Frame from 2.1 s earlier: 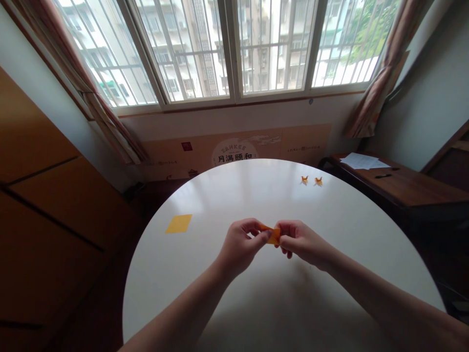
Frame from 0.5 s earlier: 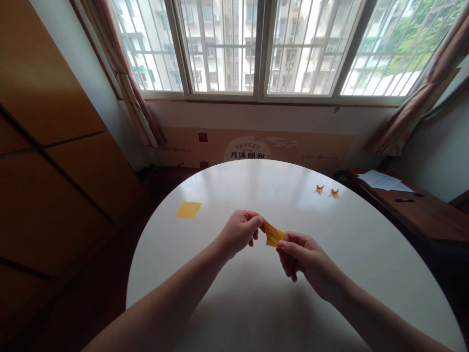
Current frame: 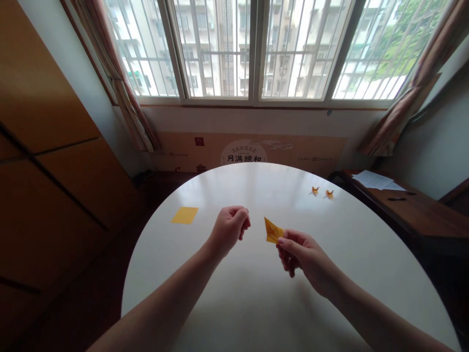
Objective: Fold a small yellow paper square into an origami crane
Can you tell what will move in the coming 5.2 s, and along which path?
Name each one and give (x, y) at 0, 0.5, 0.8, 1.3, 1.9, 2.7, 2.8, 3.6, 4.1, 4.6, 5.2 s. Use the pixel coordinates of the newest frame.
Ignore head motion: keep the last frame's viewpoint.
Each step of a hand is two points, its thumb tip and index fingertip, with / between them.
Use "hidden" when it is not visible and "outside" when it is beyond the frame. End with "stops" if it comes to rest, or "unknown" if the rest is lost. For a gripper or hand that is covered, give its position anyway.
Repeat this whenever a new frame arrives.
partly folded yellow origami paper: (273, 232) (278, 223) (275, 231) (273, 237) (273, 251) (276, 262) (277, 263) (276, 261) (274, 256) stops
left hand: (248, 214)/(248, 228) (277, 222)/(278, 244) (277, 221)/(278, 237) (279, 234)/(274, 243) (276, 254)/(278, 233) (269, 265)/(276, 268) (269, 265)/(277, 270) (266, 271)/(278, 281) (270, 269)/(276, 274) stops
right hand: (275, 239)/(283, 250) (282, 232)/(283, 235) (284, 239)/(278, 243) (284, 233)/(284, 232) (280, 253)/(277, 252) (281, 271)/(278, 270) (281, 272)/(278, 270) (282, 263)/(278, 264) (282, 257)/(279, 260) (283, 257)/(284, 263) (282, 257)/(284, 264)

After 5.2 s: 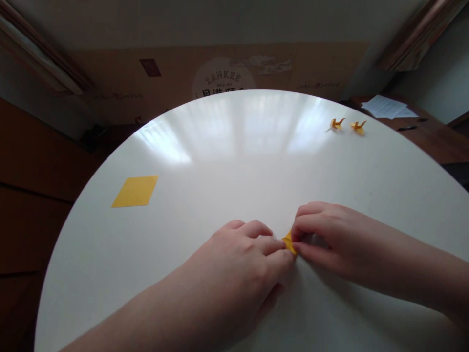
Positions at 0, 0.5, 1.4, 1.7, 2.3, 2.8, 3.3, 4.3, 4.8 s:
left hand: (285, 284)/(297, 286) (289, 282)/(296, 282) (289, 288)/(293, 281) (287, 298)/(289, 295) (283, 284)/(298, 278) (284, 283)/(299, 278) (291, 289)/(298, 267) (290, 295)/(298, 275) (290, 303)/(296, 277)

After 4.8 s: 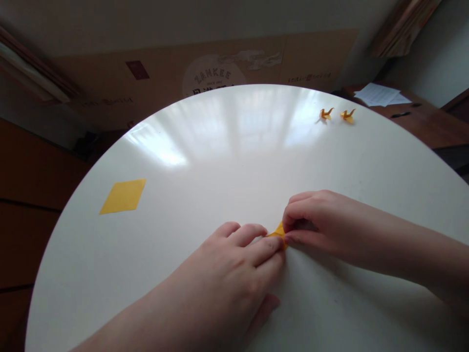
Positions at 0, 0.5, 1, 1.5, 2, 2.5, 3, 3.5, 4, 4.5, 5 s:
partly folded yellow origami paper: (279, 234) (274, 228) (266, 219) (264, 222) (265, 221) (267, 224) (269, 227) (268, 227) (268, 226) (267, 227) (273, 235)
left hand: (280, 299)/(286, 273) (292, 326)/(285, 251) (301, 301)/(281, 233) (301, 303)/(282, 238) (295, 299)/(281, 233) (294, 303)/(281, 236) (295, 308)/(282, 244) (293, 308)/(284, 241) (293, 309)/(286, 240) (295, 308)/(283, 241) (260, 257)/(266, 256)
right hand: (290, 232)/(292, 244) (291, 207)/(290, 213) (283, 226)/(274, 233) (277, 220)/(273, 230) (279, 219)/(276, 230) (289, 229)/(290, 244) (293, 226)/(288, 240) (278, 220)/(276, 230) (280, 221)/(281, 232) (296, 235)/(296, 251) (295, 207)/(286, 215)

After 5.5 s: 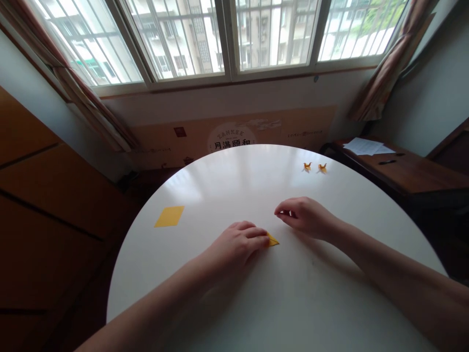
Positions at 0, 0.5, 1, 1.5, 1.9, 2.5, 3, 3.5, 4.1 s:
partly folded yellow origami paper: (270, 241) (276, 251) (276, 250) (274, 244) (275, 242) (277, 245) (277, 241) (274, 244) (270, 244)
left hand: (264, 249)/(275, 245) (269, 258)/(279, 256) (277, 270)/(278, 251) (271, 272)/(276, 262) (275, 280)/(281, 252) (270, 268)/(279, 257) (272, 264)/(278, 258) (268, 255)/(273, 256) (267, 248)/(274, 250)
right hand: (281, 216)/(277, 219) (282, 223)/(278, 226) (286, 240)/(279, 236) (285, 240)/(278, 240) (284, 239)/(276, 239) (284, 241)/(276, 239) (286, 242)/(277, 239) (283, 241)/(277, 243) (279, 244)/(279, 249)

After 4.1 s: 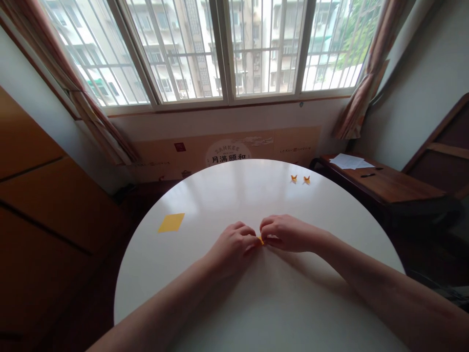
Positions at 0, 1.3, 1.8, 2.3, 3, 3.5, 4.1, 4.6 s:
partly folded yellow origami paper: (261, 242) (264, 249) (265, 250) (261, 246) (260, 244) (259, 238) (264, 247) (267, 247)
left hand: (258, 245)/(264, 248) (260, 257)/(266, 260) (258, 250)/(263, 252) (257, 251)/(263, 254) (257, 262)/(264, 258) (262, 268)/(267, 249) (266, 278)/(262, 284) (262, 269)/(265, 261)
right hand: (268, 241)/(268, 246) (271, 252)/(265, 254) (271, 253)/(266, 255) (268, 252)/(270, 254) (271, 244)/(268, 248) (266, 238)/(265, 242) (267, 240)/(266, 243) (269, 241)/(270, 243)

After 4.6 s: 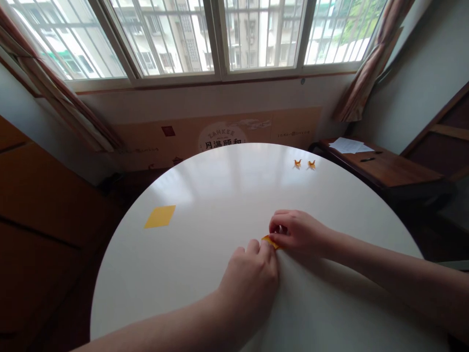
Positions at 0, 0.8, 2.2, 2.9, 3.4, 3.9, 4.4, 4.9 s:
left hand: (267, 269)/(269, 259) (270, 262)/(272, 243) stops

